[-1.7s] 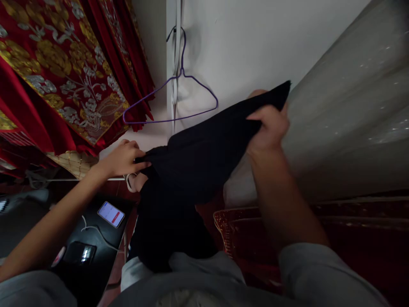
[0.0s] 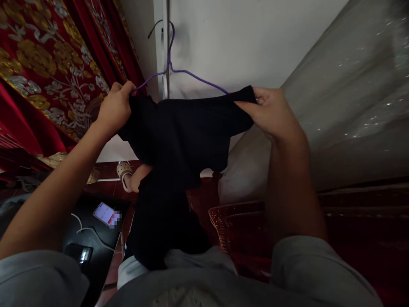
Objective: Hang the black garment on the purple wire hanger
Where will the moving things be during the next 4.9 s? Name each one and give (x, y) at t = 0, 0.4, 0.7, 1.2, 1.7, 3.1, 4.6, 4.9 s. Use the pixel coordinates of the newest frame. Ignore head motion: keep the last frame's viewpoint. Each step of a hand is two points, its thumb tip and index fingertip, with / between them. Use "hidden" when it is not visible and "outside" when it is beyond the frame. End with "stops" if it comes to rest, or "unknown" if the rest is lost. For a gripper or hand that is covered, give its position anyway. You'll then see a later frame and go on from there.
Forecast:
black garment: (176, 153) (173, 154) (175, 150) (173, 153) (155, 180) (164, 153) stops
purple wire hanger: (171, 78) (165, 80) (168, 76) (168, 73) (128, 104) (163, 68) (159, 74) (159, 74)
left hand: (139, 90)/(140, 98) (134, 80)/(136, 86) (150, 79)/(150, 79) (135, 93)/(135, 93) (148, 121)/(144, 120) (165, 155)/(170, 142) (174, 182)/(168, 167) (172, 176)/(176, 173)

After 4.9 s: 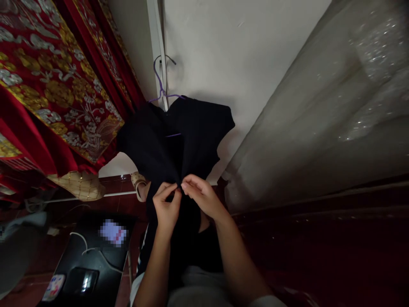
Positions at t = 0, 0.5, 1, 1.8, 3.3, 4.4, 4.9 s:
black garment: (169, 166) (164, 161) (171, 167) (172, 180) (172, 189) (169, 177) (177, 158)
purple wire hanger: (164, 96) (164, 96) (164, 96) (164, 96) (164, 96) (167, 105) (160, 96)
left hand: (180, 188)/(184, 184) (187, 194)/(192, 190) (169, 132)/(175, 119) (151, 164)/(153, 169) (167, 187)/(171, 187) (138, 121)/(138, 113) (127, 115)/(126, 111)
right hand: (182, 183)/(183, 188) (173, 131)/(176, 141) (177, 114)/(182, 127) (191, 180)/(194, 190) (180, 118)/(183, 119) (198, 120)/(201, 112) unknown

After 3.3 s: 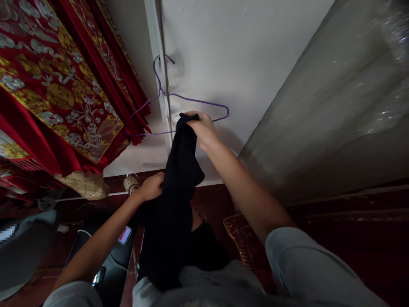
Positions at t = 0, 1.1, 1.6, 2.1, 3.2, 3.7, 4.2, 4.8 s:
black garment: (174, 188) (170, 176) (179, 156) (168, 156) (151, 208) (164, 161) (163, 163) (163, 169)
purple wire hanger: (167, 106) (166, 102) (159, 94) (157, 94) (133, 136) (188, 79) (164, 92) (170, 98)
left hand: (169, 186)/(173, 186) (138, 120)/(138, 112) (128, 115)/(127, 111) (132, 115)/(127, 112) (163, 126)/(153, 136) (131, 146)/(137, 148) (141, 175)/(140, 175) (161, 195)/(157, 194)
right hand: (181, 116)/(183, 116) (200, 117)/(203, 109) unknown

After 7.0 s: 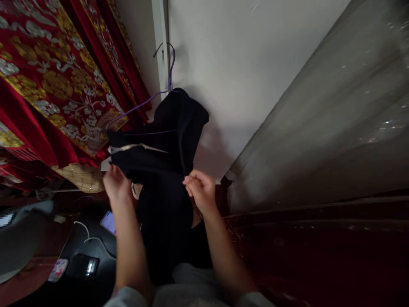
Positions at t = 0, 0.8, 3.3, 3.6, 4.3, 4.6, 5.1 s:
black garment: (163, 175) (165, 207) (170, 162) (166, 159) (170, 151) (174, 146) (164, 197)
purple wire hanger: (165, 98) (165, 98) (172, 88) (169, 90) (183, 71) (199, 52) (139, 140)
right hand: (185, 174)/(188, 184) (179, 163)/(168, 160) unknown

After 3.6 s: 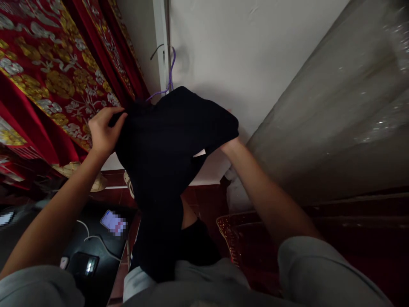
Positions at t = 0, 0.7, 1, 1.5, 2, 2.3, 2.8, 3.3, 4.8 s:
black garment: (166, 158) (170, 150) (174, 146) (164, 195) (161, 187) (159, 160) (160, 146) (165, 162) (174, 169)
purple wire hanger: (169, 90) (183, 72) (199, 53) (140, 139) (144, 127) (154, 77) (166, 63) (167, 92) (167, 92)
left hand: (127, 113)/(127, 111) (124, 126)/(126, 117) (142, 141)/(147, 133) (153, 150)/(157, 140) (134, 131)/(133, 123) (143, 142)/(149, 132) (168, 173)/(165, 170) (190, 197)/(188, 202) (164, 113)/(169, 102)

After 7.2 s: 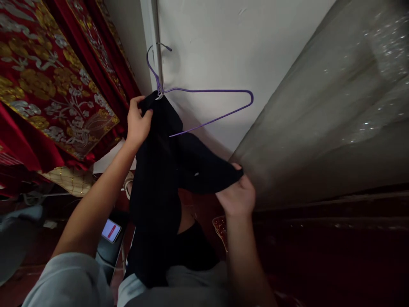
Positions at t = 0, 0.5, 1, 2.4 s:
black garment: (163, 175) (150, 209) (153, 202) (161, 187)
left hand: (153, 106)/(144, 101) (122, 156)/(124, 158) (157, 163)/(163, 158) (146, 184)/(153, 177)
right hand: (238, 166)/(236, 165) (185, 170)/(182, 163) unknown

